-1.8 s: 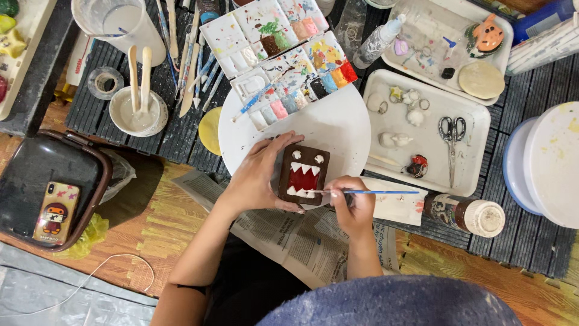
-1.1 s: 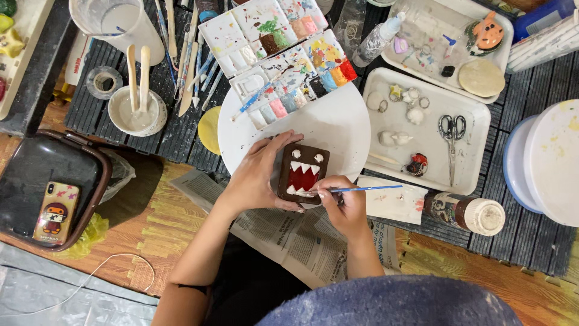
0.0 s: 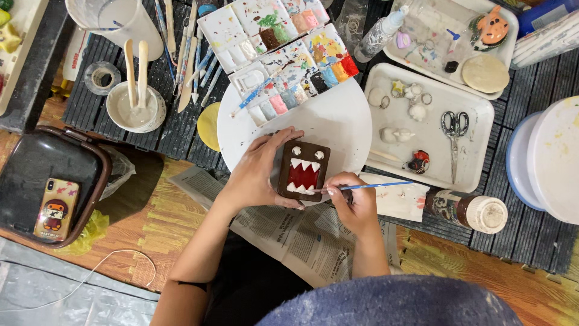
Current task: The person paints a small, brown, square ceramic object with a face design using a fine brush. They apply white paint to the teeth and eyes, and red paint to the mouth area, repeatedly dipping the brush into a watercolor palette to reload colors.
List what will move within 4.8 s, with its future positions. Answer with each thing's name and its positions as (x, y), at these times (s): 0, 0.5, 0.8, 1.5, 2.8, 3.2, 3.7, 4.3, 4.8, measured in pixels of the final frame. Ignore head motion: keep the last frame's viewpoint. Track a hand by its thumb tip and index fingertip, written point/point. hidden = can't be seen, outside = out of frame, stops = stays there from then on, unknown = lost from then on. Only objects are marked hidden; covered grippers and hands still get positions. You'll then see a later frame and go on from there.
fine blue-handled paintbrush: (364, 187) (366, 187) (366, 189) (384, 187) (366, 173) (358, 171) (360, 165) (370, 165) (363, 163)
right hand: (329, 187)/(331, 186) (334, 188)/(334, 186) (336, 189)/(336, 187) (354, 184)/(354, 182) (336, 175)/(337, 177) (331, 176)/(332, 177) (336, 173)/(335, 175) (343, 169)/(342, 171) (338, 168)/(335, 171)

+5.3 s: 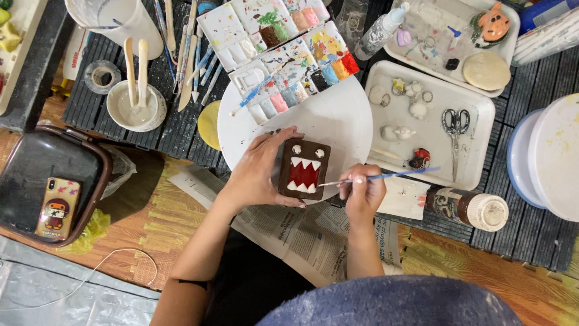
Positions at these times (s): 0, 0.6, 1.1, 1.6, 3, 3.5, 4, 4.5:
fine blue-handled paintbrush: (379, 177) (352, 200) (354, 195) (360, 188) (296, 38) (344, 66) (348, 185) (337, 193)
left hand: (301, 209)/(291, 128) (300, 209)/(292, 129) (300, 210)/(291, 130) (300, 209)/(291, 128) (309, 197)/(289, 124) stops
right hand: (360, 172)/(354, 175) (326, 179)/(328, 176) (328, 179)/(327, 178) (334, 175)/(331, 171) (274, 36)/(275, 31) (314, 66)/(316, 57) (330, 180)/(332, 176) (322, 180)/(326, 176)

